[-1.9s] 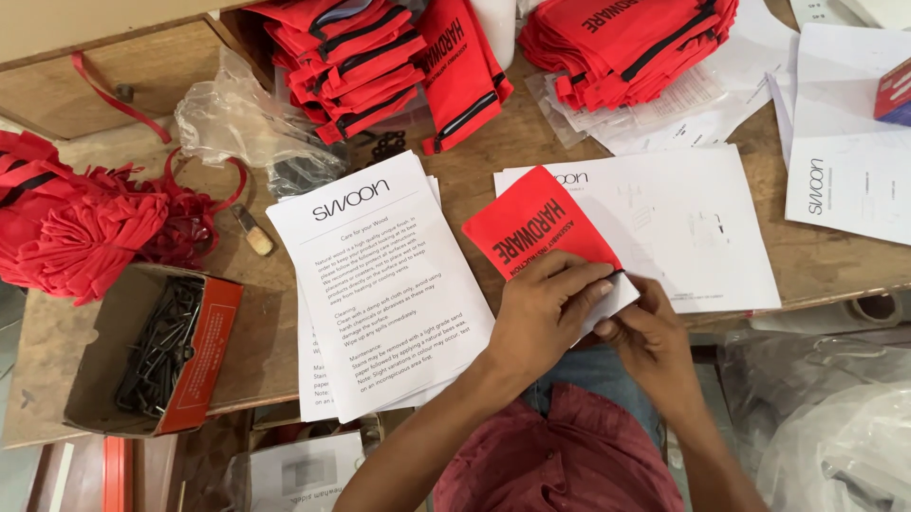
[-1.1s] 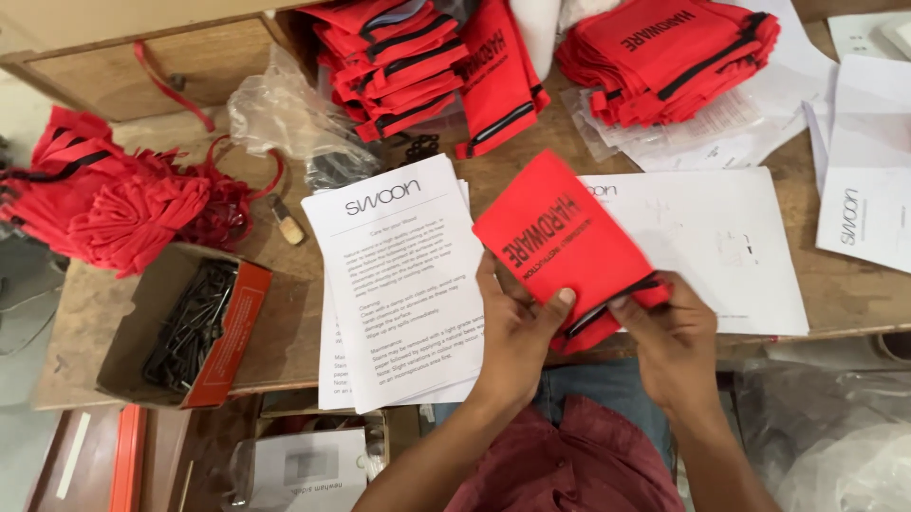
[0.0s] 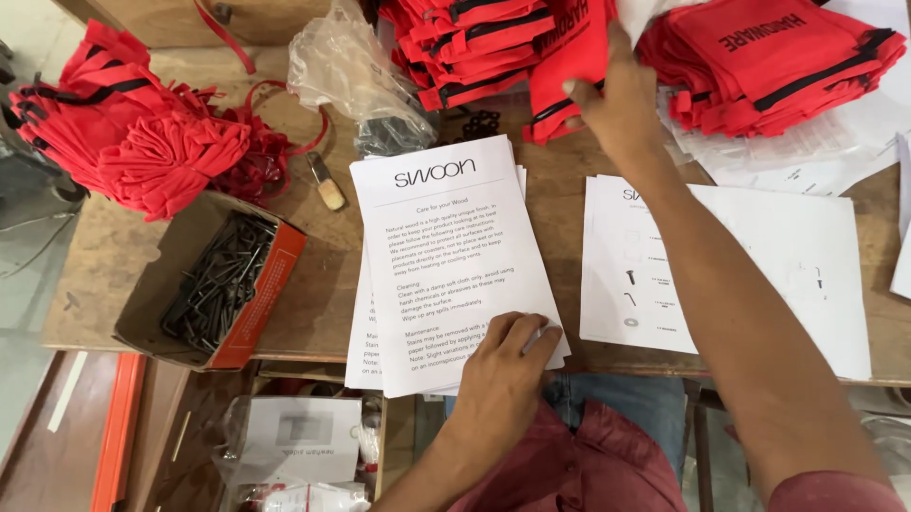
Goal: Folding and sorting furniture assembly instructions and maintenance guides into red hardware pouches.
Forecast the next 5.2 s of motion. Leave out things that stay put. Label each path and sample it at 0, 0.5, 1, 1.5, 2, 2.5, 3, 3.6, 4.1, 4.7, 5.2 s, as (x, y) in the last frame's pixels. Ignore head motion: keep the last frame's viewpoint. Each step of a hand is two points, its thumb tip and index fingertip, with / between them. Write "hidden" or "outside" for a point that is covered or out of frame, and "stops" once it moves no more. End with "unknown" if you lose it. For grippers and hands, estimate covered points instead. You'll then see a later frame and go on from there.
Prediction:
red hardware pouch: (572, 68) (603, 121) stops
left hand: (541, 372)/(557, 329) (561, 380)/(559, 322) (584, 365)/(581, 327) (578, 353)/(574, 324) (584, 367)/(572, 321) (579, 360)/(563, 304) (574, 361)/(571, 306) (574, 365)/(583, 334) (545, 392)/(559, 350) (544, 345)/(539, 344) (528, 353)/(499, 325)
right hand: (568, 85)/(593, 37) (626, 280)/(626, 253) (629, 345)/(627, 299) (644, 234)/(658, 181) (652, 223)/(660, 197) (672, 216)/(674, 212) (668, 213)/(674, 214) (667, 214)/(672, 210) (666, 213)/(671, 212) (678, 206)/(679, 204) (694, 202)/(693, 203)

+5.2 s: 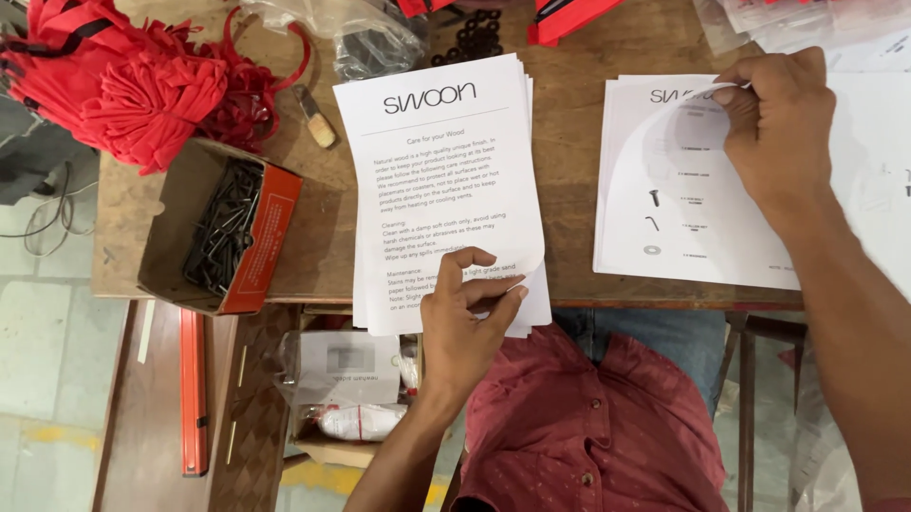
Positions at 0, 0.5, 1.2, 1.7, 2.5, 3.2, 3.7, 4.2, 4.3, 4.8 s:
Swoon assembly instruction sheet: (776, 182) (778, 183) (783, 184) (815, 184) (617, 210) (539, 252) (538, 268) (569, 195) (631, 131) (713, 84)
Swoon wood care sheet: (441, 195) (444, 196) (444, 194) (435, 193) (470, 249) hidden hidden hidden hidden hidden
left hand: (519, 290)/(487, 262) (526, 292)/(483, 278) (517, 286)/(510, 259) (520, 284)/(519, 279) (543, 353)/(558, 361) (511, 347)/(509, 351) (425, 292)/(413, 300) (467, 294)/(463, 298) (459, 286)/(467, 254) (517, 153)/(494, 121)
right hand: (734, 93)/(730, 95) (731, 95)/(729, 98) (737, 93)/(730, 94) (791, 103)/(748, 81) (553, 149)/(515, 142) (582, 148)/(586, 105) (733, 237)/(736, 181) (729, 220)/(718, 199) (790, 185)/(789, 173) (844, 125)/(868, 80)

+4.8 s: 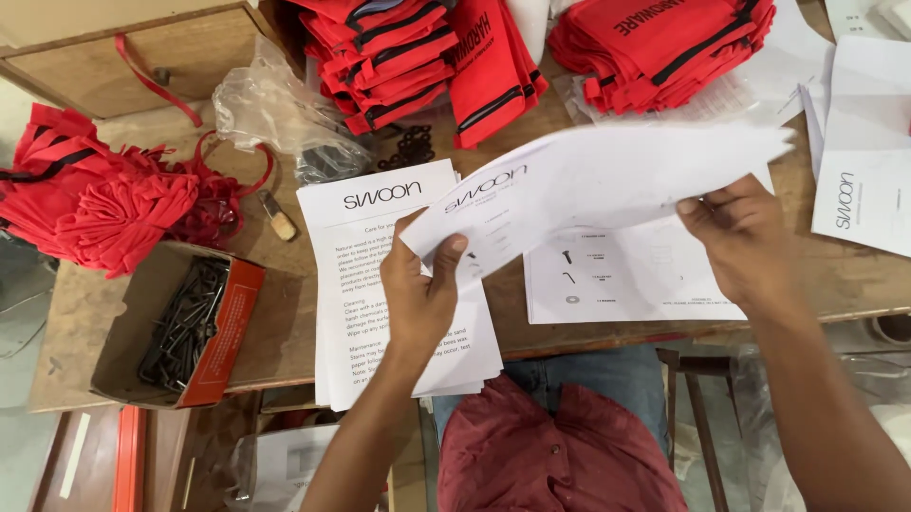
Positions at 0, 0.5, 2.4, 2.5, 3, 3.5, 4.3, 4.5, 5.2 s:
Swoon assembly instruction sheet: (591, 182) (602, 195) (610, 242) (615, 244) (547, 276) stops
left hand: (460, 236)/(440, 213) (465, 251)/(443, 245) (466, 247)/(464, 229) (467, 246)/(464, 228) (469, 251)/(461, 220) (470, 251)/(464, 229) stops
right hand: (686, 205)/(691, 176) (668, 213)/(683, 196) (779, 220)/(741, 205) (695, 269)/(701, 247) (607, 334)/(560, 306) (599, 340)/(552, 313) (544, 306)/(542, 226) (537, 278)/(541, 214) (567, 280)/(568, 232)

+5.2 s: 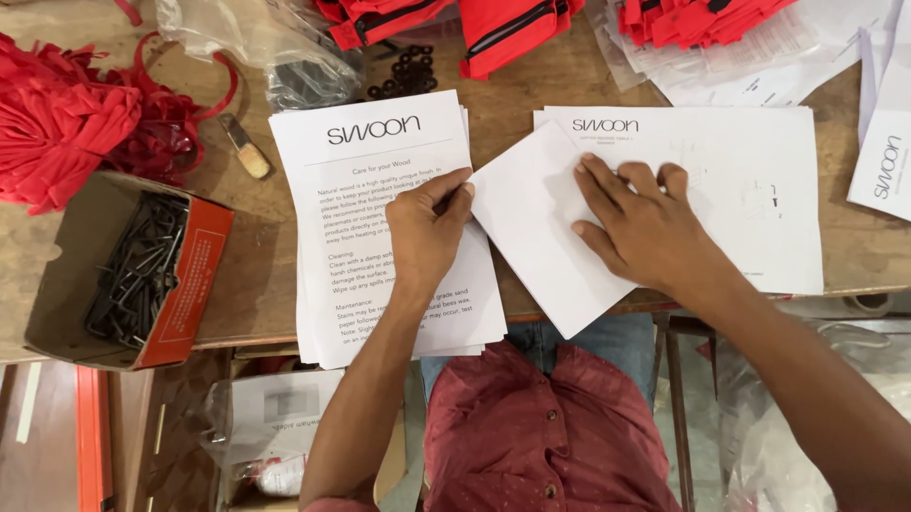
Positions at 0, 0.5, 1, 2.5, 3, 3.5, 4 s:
Swoon assembly instruction sheet: (558, 228) (561, 229) (615, 132) (557, 170) (557, 168) (562, 159) (547, 145)
left hand: (468, 186)/(465, 170) (465, 185)/(467, 172) (493, 195)/(484, 150) (574, 281)/(560, 239) (579, 275)/(553, 238) (602, 249)/(603, 197) (602, 186)/(597, 136)
right hand: (578, 228)/(585, 173) (662, 265)/(662, 227) (644, 176)/(638, 172) (625, 227)/(564, 196) (626, 220)/(578, 183) (669, 223)/(645, 183) (638, 227)/(623, 196)

